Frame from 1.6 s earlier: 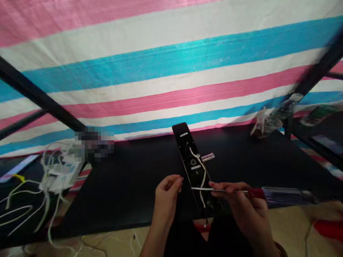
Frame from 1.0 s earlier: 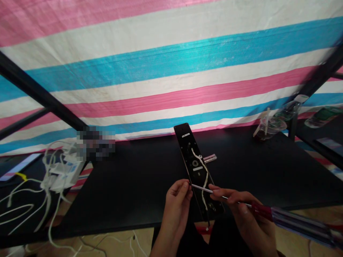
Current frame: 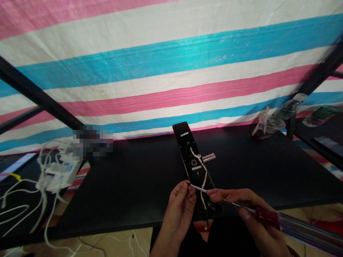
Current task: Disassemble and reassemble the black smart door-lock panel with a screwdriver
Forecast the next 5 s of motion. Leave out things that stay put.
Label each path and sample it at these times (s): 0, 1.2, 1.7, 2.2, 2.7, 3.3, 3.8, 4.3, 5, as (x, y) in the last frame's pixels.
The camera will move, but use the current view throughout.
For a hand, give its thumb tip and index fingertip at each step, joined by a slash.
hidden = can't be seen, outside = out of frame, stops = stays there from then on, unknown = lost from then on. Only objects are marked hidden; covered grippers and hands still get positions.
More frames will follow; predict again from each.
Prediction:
screwdriver with red and purple handle: (260, 213) (230, 123) (202, 108) (190, 103) (187, 102) (190, 103) (188, 102) (196, 103) (224, 152)
left hand: (188, 184)/(188, 183) (192, 169)/(184, 160) (193, 171)/(185, 160) (193, 170)/(185, 159) (189, 170)/(185, 159) (189, 170)/(185, 160) (189, 170)/(185, 159) (189, 170)/(185, 160) (187, 170)/(182, 159)
right hand: (240, 210)/(227, 203) (212, 123)/(205, 126) (193, 111)/(192, 116) (184, 109)/(183, 108) (183, 110)/(182, 108) (183, 109)/(190, 110) (182, 108)/(187, 106) (190, 106)/(192, 110) (222, 150)/(224, 153)

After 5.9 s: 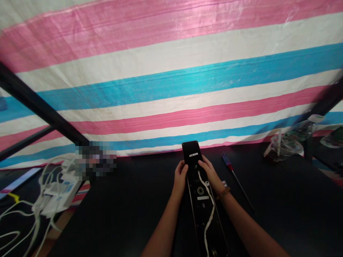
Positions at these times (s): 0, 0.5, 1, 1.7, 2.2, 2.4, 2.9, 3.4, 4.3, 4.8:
left hand: (187, 164)/(189, 164) (188, 164)/(189, 163) (187, 164)/(189, 165) (187, 164)/(189, 166) (187, 164)/(189, 165) (187, 163)/(187, 162) (187, 161)/(181, 157) (187, 162)/(186, 156) stops
right hand: (198, 161)/(195, 158) (199, 159)/(197, 157) (198, 160)/(195, 158) (198, 160)/(195, 157) (198, 160)/(195, 158) (198, 160)/(195, 158) (198, 158)/(196, 159) (197, 158)/(196, 149) (197, 158)/(195, 152) (198, 159)/(198, 150)

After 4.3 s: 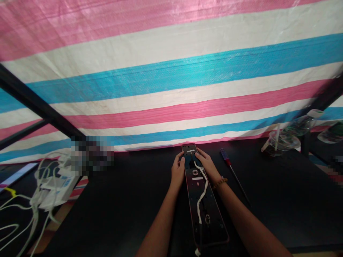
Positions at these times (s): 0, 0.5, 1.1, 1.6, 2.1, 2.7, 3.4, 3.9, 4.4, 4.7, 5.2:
black smart door-lock panel: (199, 186) (200, 191) (201, 193) (201, 193) (200, 190) (201, 186) (201, 189) (201, 192) stops

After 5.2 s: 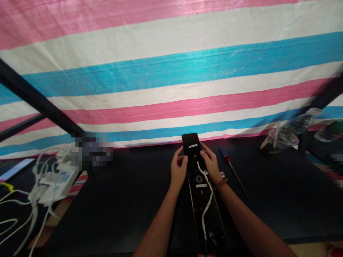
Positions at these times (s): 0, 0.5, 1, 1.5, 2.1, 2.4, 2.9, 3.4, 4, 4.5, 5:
left hand: (187, 156)/(183, 148) (185, 155)/(184, 148) (185, 155)/(186, 151) (187, 157)/(186, 149) (187, 157)/(185, 149) (187, 157)/(184, 148) (130, 154)/(129, 151) (110, 145)/(107, 141) (187, 159)/(183, 150) (186, 158)/(185, 150) (185, 158)/(186, 151)

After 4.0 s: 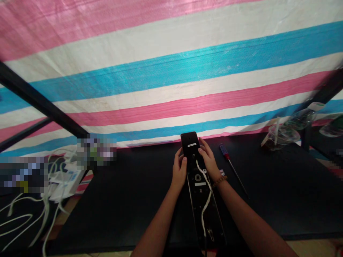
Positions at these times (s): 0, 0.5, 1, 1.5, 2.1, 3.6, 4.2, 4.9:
left hand: (186, 157)/(183, 149) (186, 156)/(184, 149) (184, 156)/(185, 150) (186, 158)/(184, 148) (187, 158)/(184, 149) (188, 160)/(189, 161) (187, 160)/(188, 158) (186, 158)/(184, 151)
right hand: (199, 149)/(199, 138) (197, 148)/(195, 141) (197, 148)/(195, 142) (197, 148)/(195, 143) (197, 149)/(194, 147) (199, 147)/(199, 154) (199, 147)/(196, 151) (198, 148)/(196, 143)

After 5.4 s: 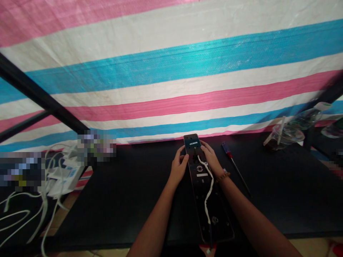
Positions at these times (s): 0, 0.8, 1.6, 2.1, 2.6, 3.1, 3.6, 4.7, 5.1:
left hand: (188, 155)/(185, 147) (190, 156)/(186, 147) (192, 159)/(184, 146) (192, 158)/(186, 146) (192, 159)/(193, 154) (190, 156)/(184, 145) (190, 156)/(187, 147) stops
right hand: (201, 146)/(198, 142) (202, 146)/(199, 142) (201, 145)/(198, 148) (202, 145)/(199, 149) (202, 146)/(200, 151) (201, 145)/(198, 144) stops

